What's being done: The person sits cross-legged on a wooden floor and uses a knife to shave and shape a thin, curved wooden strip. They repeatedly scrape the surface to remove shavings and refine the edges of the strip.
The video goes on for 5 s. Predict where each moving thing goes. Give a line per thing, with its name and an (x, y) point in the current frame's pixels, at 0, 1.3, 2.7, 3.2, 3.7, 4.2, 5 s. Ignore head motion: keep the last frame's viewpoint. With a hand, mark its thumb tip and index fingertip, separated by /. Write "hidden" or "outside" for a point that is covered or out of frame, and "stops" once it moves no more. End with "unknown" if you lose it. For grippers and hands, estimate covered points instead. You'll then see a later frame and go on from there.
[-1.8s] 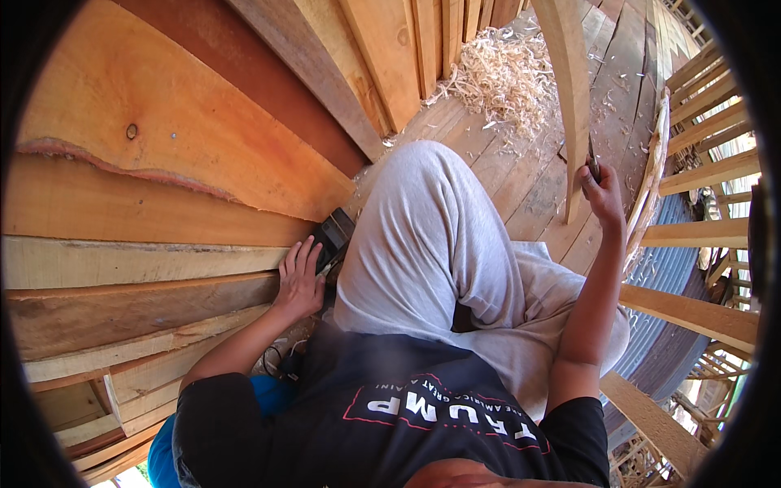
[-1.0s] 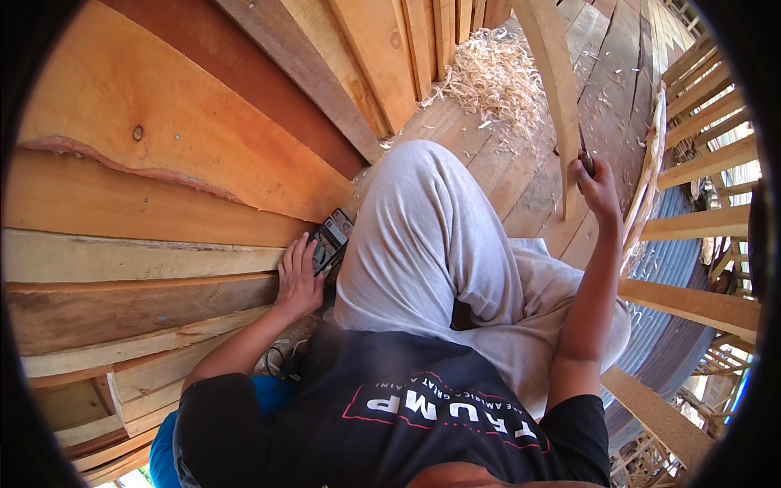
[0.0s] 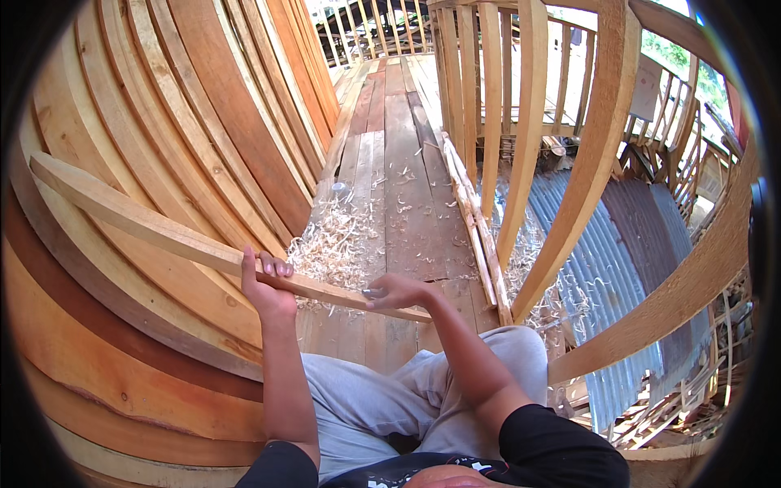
long tapered wooden strip: (229, 260) (273, 241) (283, 253) (282, 256) (275, 249) (280, 256) (279, 258)
knife with dark handle: (370, 293) (354, 283) (404, 283) (346, 275) (359, 273) (343, 273) (366, 281)
left hand: (251, 246)/(259, 255) (265, 223)/(267, 229) (264, 225)/(269, 240) (255, 228)/(263, 241) (248, 227)/(255, 233) (264, 236)/(269, 255) (277, 244)/(278, 260)
right hand: (373, 298)/(378, 295) (365, 294)/(369, 290) (403, 288)/(406, 299) (375, 276)/(379, 297) (377, 273)/(380, 293) (372, 273)/(377, 289) (384, 275)/(387, 289)

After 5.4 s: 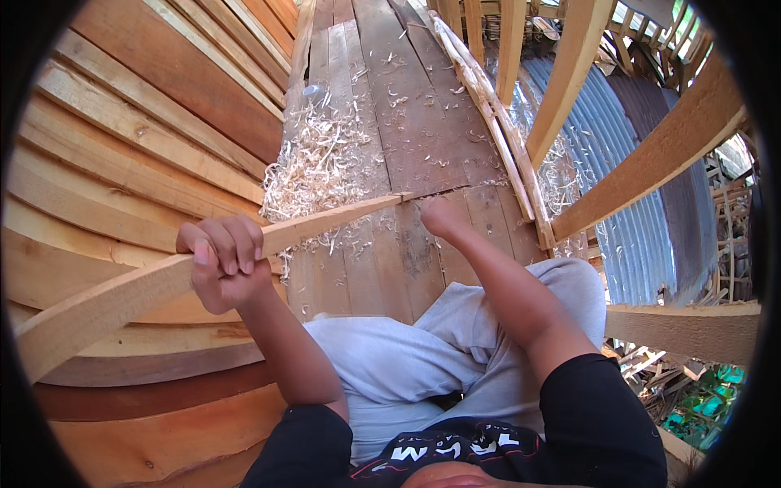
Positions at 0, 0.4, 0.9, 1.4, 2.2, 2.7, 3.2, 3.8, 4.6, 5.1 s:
long tapered wooden strip: (226, 253) (228, 259) (218, 233) (243, 243) (245, 234) (285, 209) (300, 231) (302, 250) (367, 199) (371, 218)
knife with dark handle: (417, 204) (412, 203) (371, 185) (395, 166) (459, 143) (413, 152) (402, 161) (403, 166) (418, 155) (372, 192)
left hand: (200, 242)/(212, 261) (215, 277)/(217, 274) (173, 237)/(180, 228) (242, 230)/(249, 238) (265, 245)/(216, 234) (321, 185)/(295, 184) (229, 434)/(146, 341) (223, 397)/(201, 376) (337, 213)/(357, 197) (356, 239)/(387, 234)
right hand: (416, 205)/(420, 213) (416, 211)/(419, 218) (381, 199)/(392, 213) (377, 172)/(384, 195) (432, 132)/(424, 144) (372, 157)/(368, 169) (375, 151)/(367, 158) (379, 168)/(373, 173) (373, 174)/(380, 172) (397, 189)/(407, 195)

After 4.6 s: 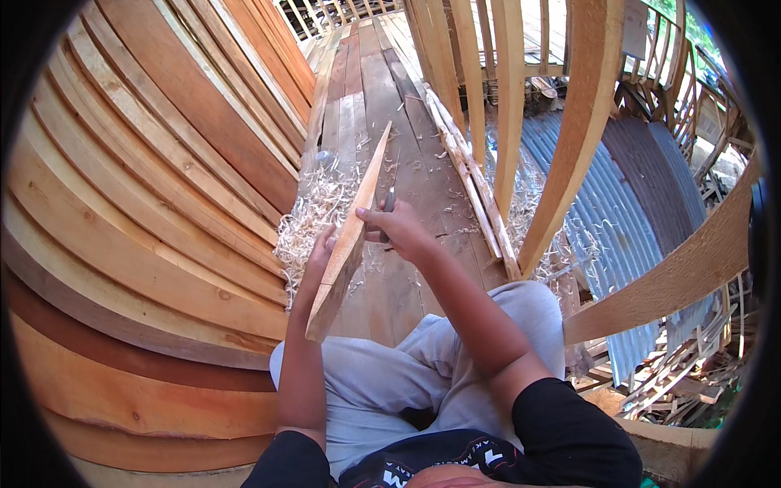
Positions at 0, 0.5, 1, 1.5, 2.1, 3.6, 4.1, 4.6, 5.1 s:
long tapered wooden strip: (354, 229) (358, 247) (350, 247) (350, 255) (355, 248) (363, 244) (356, 245) (357, 241) (362, 240)
knife with dark handle: (392, 198) (362, 229) (367, 230) (367, 237) (377, 240) (373, 256) (364, 257) (364, 260) (376, 243)
left hand: (331, 236)/(347, 228) (347, 263)/(371, 261) (334, 270)/(364, 268) (336, 276)/(363, 274) (332, 278)/(361, 280) (360, 276)/(365, 285) (358, 280)/(362, 288) (361, 275)/(365, 283) (361, 279)/(369, 282)
right hand: (358, 210)/(365, 211) (381, 226)/(390, 233) (385, 246)/(389, 242) (382, 251)/(389, 247) (390, 248)/(401, 255) (387, 235)/(406, 250) stops

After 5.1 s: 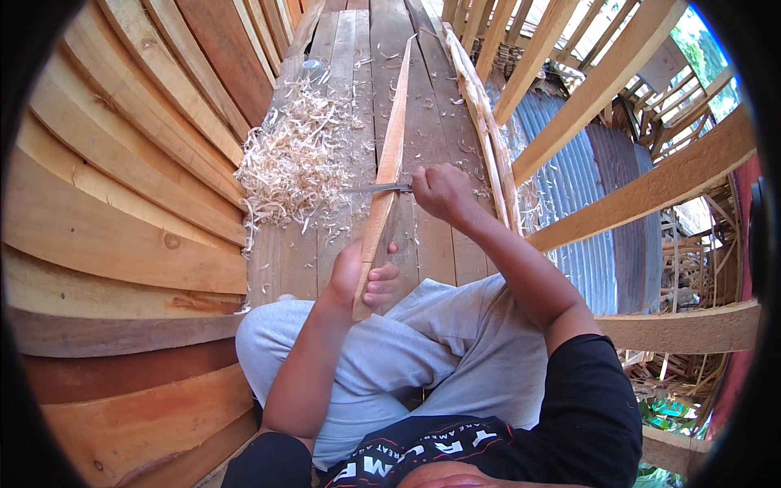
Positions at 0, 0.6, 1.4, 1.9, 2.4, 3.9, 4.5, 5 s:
long tapered wooden strip: (387, 185) (391, 183) (397, 169) (398, 166) (397, 170) (381, 182) (382, 187) (383, 190)
knife with dark handle: (390, 188) (412, 152) (400, 169) (387, 184) (386, 188) (382, 191) (394, 193) (390, 212)
left hand: (375, 236)/(391, 244) (378, 235)/(399, 253) (351, 219)/(360, 217) unknown
right hand: (411, 178)/(421, 199) (437, 157)/(443, 175) (387, 195)/(406, 217) (379, 213)/(394, 229) (378, 214)/(395, 229) (406, 200)/(419, 211) (410, 204)/(427, 213) (411, 191)/(426, 213)

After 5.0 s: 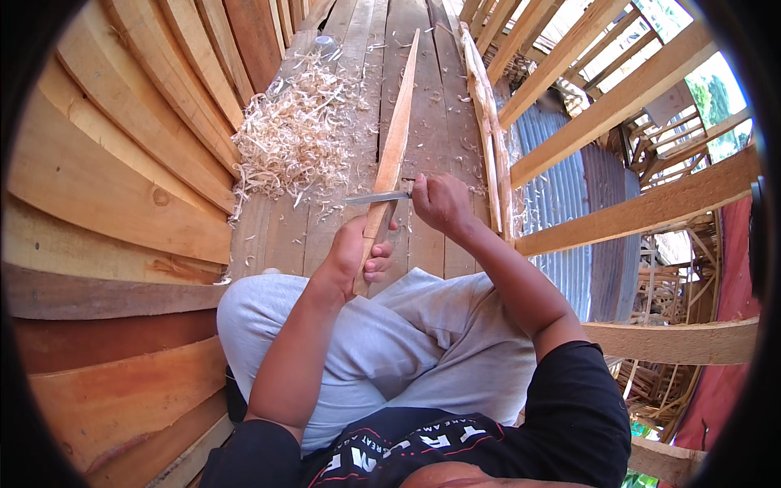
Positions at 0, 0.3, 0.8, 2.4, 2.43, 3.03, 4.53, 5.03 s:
long tapered wooden strip: (389, 171) (400, 173) (392, 173) (410, 169) (406, 166) (400, 169) (405, 165) (397, 164)
knife with dark handle: (390, 195) (411, 149) (390, 180) (409, 165) (405, 158) (396, 177) (432, 145) (403, 177)
left hand: (374, 214)/(391, 225) (385, 229)/(405, 238) (376, 224)/(396, 238) (373, 212)/(400, 239) (373, 212)/(401, 239) (373, 210)/(402, 237) (378, 221)/(405, 249) (369, 213)/(396, 241)
right hand: (415, 177)/(425, 201) (434, 157)/(441, 182) (424, 162)/(430, 185) (435, 155)/(439, 178) (435, 153)/(439, 176) (429, 154)/(436, 175) (439, 142)/(441, 164) (423, 161)/(432, 183)

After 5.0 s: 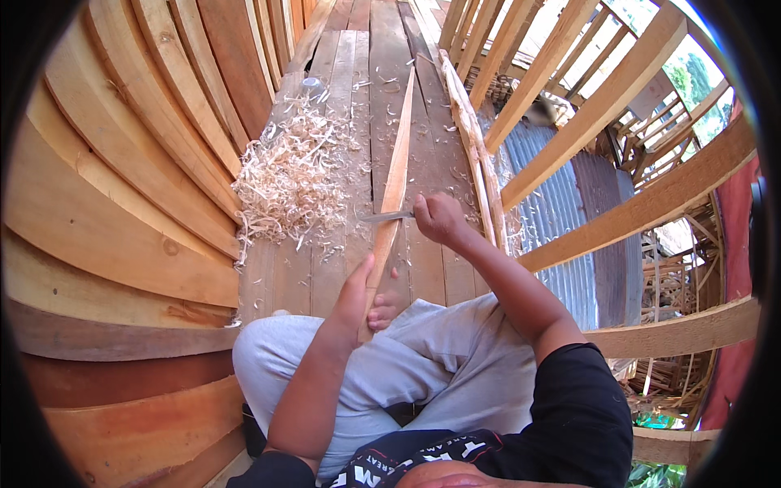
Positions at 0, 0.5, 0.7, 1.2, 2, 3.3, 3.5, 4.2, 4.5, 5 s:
long tapered wooden strip: (392, 205) (392, 202) (397, 197) (410, 187) (399, 196) (394, 201) stops
knife with dark handle: (399, 215) hidden hidden hidden hidden (384, 237) (382, 223) (386, 227) (382, 224) (383, 221)
left hand: (369, 254)/(397, 278) (369, 253)/(396, 277) (376, 250)/(399, 272) (383, 244)/(403, 267) (379, 245)/(400, 262) (374, 251)/(387, 270) (375, 242)/(386, 260) (374, 258)/(386, 271) stops
right hand: (416, 198)/(427, 217) (447, 203)/(452, 212) (436, 200)/(445, 218) (450, 223)/(454, 224) (435, 187)/(445, 199) (407, 220)/(418, 238) (407, 209)/(417, 226) (411, 218)/(421, 231) (414, 208)/(422, 225) (413, 203)/(423, 222)

